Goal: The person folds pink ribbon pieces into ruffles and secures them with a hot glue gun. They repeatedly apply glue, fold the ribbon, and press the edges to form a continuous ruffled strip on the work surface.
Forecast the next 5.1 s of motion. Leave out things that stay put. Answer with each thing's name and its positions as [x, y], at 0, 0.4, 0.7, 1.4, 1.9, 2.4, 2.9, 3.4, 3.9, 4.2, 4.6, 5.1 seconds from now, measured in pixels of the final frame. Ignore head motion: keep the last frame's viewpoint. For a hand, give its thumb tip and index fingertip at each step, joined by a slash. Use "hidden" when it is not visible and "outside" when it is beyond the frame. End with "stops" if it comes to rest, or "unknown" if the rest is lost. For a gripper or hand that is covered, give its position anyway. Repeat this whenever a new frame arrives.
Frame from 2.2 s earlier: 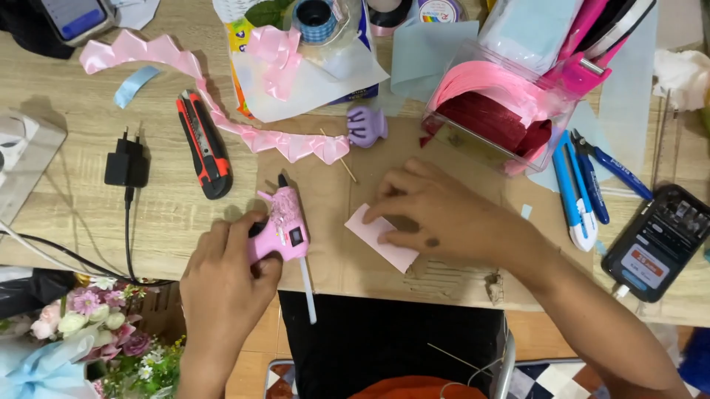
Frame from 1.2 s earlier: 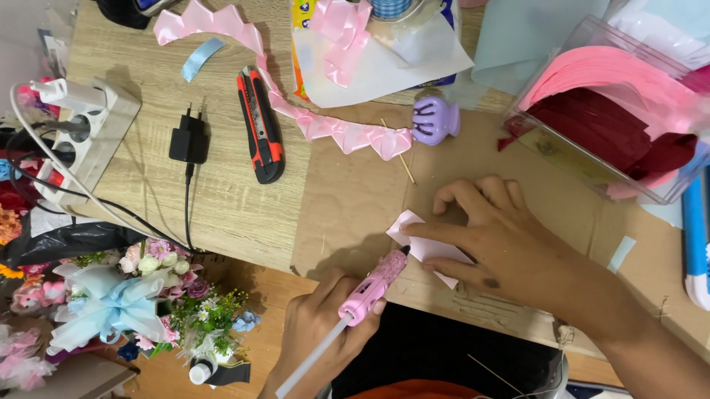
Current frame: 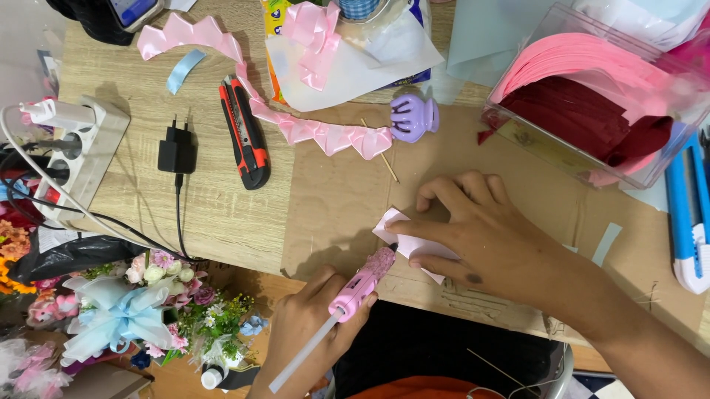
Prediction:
pink hot glue gun: [362, 286] [364, 284] [366, 285] [346, 291] [358, 281] [361, 280] [361, 277] [310, 265] [314, 228] [312, 222] stops
short pink ribbon piece: [414, 244] [413, 244] [414, 246] [416, 246] [419, 246] [421, 248] [421, 248] [408, 238] [366, 209] [416, 252] [423, 267] [422, 249]
left hand: [370, 298]/[346, 298] [371, 297]/[342, 300] [371, 301]/[337, 307] [354, 308]/[340, 306] [365, 296]/[345, 289] [371, 294]/[344, 294] [372, 291]/[343, 294] [310, 281]/[291, 266] [303, 260]/[290, 226] [302, 261]/[291, 214] [435, 303]/[409, 310] [397, 269]/[406, 257]
right hand: [413, 260]/[392, 229] [412, 261]/[387, 230] [415, 260]/[391, 229] [419, 259]/[389, 225] [417, 258]/[389, 228] [417, 258]/[390, 228] [418, 257]/[391, 228] [421, 253]/[387, 225] [395, 253]/[385, 236] [440, 286]/[435, 277] [486, 249]/[441, 230] [468, 265]/[453, 256]

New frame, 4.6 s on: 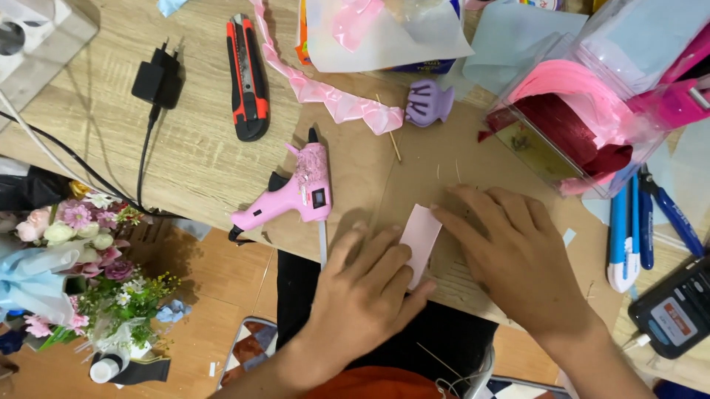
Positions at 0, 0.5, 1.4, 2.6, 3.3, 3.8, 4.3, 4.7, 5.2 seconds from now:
short pink ribbon piece: [419, 244] [420, 227] [415, 210] [420, 205] [420, 205] [417, 205] stops
left hand: [433, 275]/[405, 281] [398, 240]/[407, 231] [433, 224]/[419, 234] [434, 215]/[416, 226] [432, 217]/[418, 225] [429, 217]/[417, 228] [427, 239]/[433, 226] [430, 238]/[431, 228] [428, 240]/[436, 223]
right hand: [473, 236]/[438, 212] [455, 249]/[446, 237] [445, 238]/[451, 233] [448, 246]/[447, 231] [455, 246]/[445, 233] [461, 250]/[442, 229] [459, 251]/[440, 227] [455, 251]/[439, 226] [457, 251]/[448, 238]

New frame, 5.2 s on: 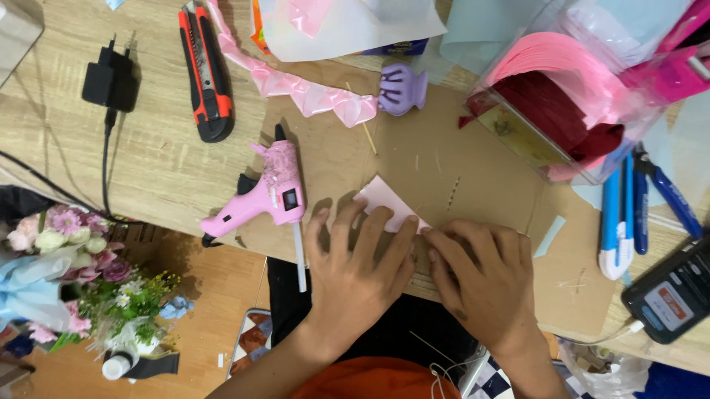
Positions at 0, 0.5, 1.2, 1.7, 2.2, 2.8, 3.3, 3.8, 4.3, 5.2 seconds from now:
short pink ribbon piece: [389, 206] [392, 198] [396, 195] [401, 199] [413, 214] [428, 220] [428, 223] [430, 218] [434, 220] [430, 212]
black smartphone: [670, 296] [693, 286] [697, 297] stops
left hand: [405, 239]/[411, 220] [405, 234]/[417, 210] [415, 237]/[407, 213] [408, 240]/[409, 238] [376, 263]/[392, 261] [410, 255]/[421, 237] [413, 256]/[418, 245] [421, 246]/[417, 247] [419, 252]/[423, 236] [414, 244]/[411, 256]
right hand: [438, 246]/[427, 234] [607, 290]/outside outside outside [456, 237]/[415, 203] [445, 252]/[443, 246] [433, 262]/[435, 257] [440, 247]/[439, 245] [445, 247]/[458, 229] [437, 253]/[444, 228]

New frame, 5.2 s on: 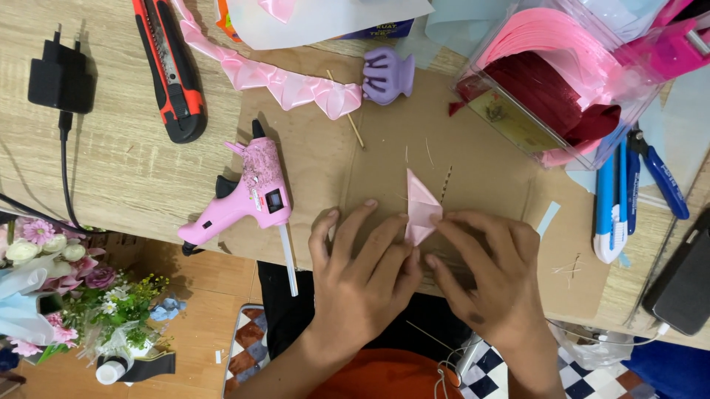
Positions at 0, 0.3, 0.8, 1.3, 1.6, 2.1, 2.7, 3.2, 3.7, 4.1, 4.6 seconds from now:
pink hot glue gun: [253, 190] [253, 190] [253, 190] [253, 190] [253, 190] [253, 190] [253, 190] [256, 192] [320, 256] [363, 235] [371, 238]
left hand: [407, 244]/[404, 256] [408, 246]/[404, 253] [404, 261]/[413, 244] [396, 261]/[411, 239] [396, 261]/[410, 238] [393, 261]/[410, 237] [398, 262]/[416, 234] [278, 247]/[275, 194] [317, 278]/[305, 280] [385, 248]/[345, 255] [387, 246]/[362, 239]
right hand: [431, 250]/[437, 224] [427, 271]/[423, 248] [423, 270]/[421, 239] [421, 267]/[422, 230] stops

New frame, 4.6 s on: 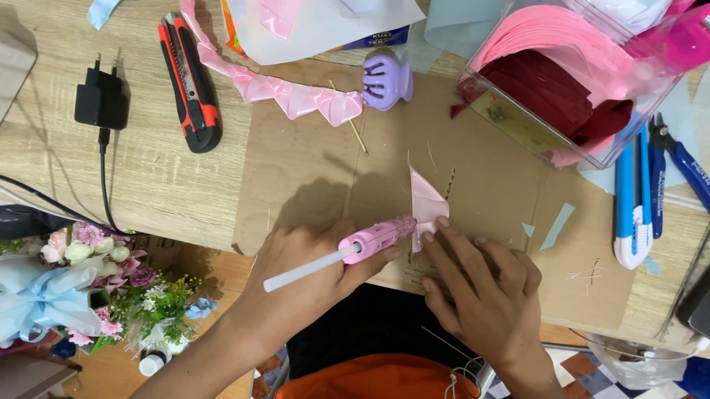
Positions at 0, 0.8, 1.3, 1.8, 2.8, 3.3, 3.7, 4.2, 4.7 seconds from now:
pink hot glue gun: [375, 239] [386, 256] [316, 215] [310, 208] stops
short pink ribbon piece: [427, 205] [425, 203] [424, 207] [426, 202] [421, 201] [422, 199] [423, 195] [423, 197] [427, 235]
left hand: [389, 247]/[366, 241] [379, 268]/[346, 266] [307, 237]/[298, 200] [382, 240]/[400, 212] [391, 222]/[396, 205] [388, 230]/[390, 226] [393, 230]/[394, 222] [390, 230]/[400, 221] [368, 236]/[338, 247]
right hand: [426, 273]/[427, 234] [426, 274]/[426, 233] [425, 273]/[424, 232] [424, 272]/[423, 231] [428, 270]/[419, 229] [426, 269]/[417, 226] [428, 269]/[422, 232] [428, 270]/[419, 229] [446, 272]/[447, 258]

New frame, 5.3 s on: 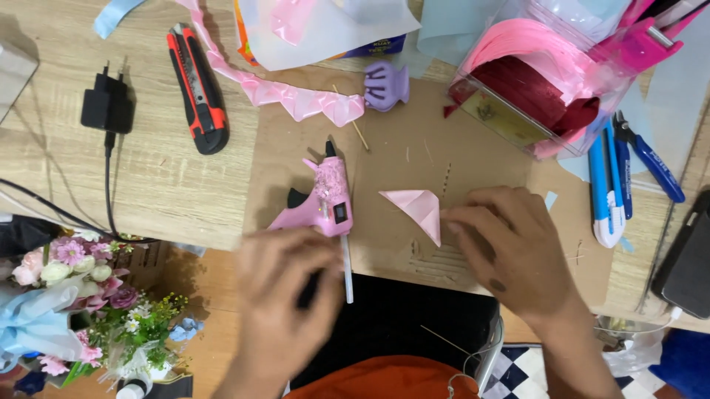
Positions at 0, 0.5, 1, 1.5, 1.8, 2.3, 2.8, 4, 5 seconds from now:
pink hot glue gun: [322, 203] [322, 203] [322, 203] [322, 203] [322, 203] [323, 204] [307, 222] [379, 219] [381, 225]
short pink ribbon piece: [419, 209] [419, 209] [424, 208] [428, 206] [428, 207] [427, 193] [424, 200] [430, 207] [430, 208]
left hand: [336, 262]/[339, 253] [401, 293]/[417, 289] [419, 235]/[426, 228] [421, 236]/[425, 238] [420, 232]/[422, 239] [318, 248]/[304, 189] [325, 239]/[308, 234] [379, 230]/[346, 236] [378, 238]/[340, 246]
right hand: [455, 226]/[451, 217] [437, 240]/[432, 232] [436, 242]/[435, 233] [439, 246]/[435, 244] [442, 243]/[439, 249] [480, 224]/[457, 218] [430, 182]/[405, 173] [418, 187]/[409, 177] [417, 188]/[408, 185]

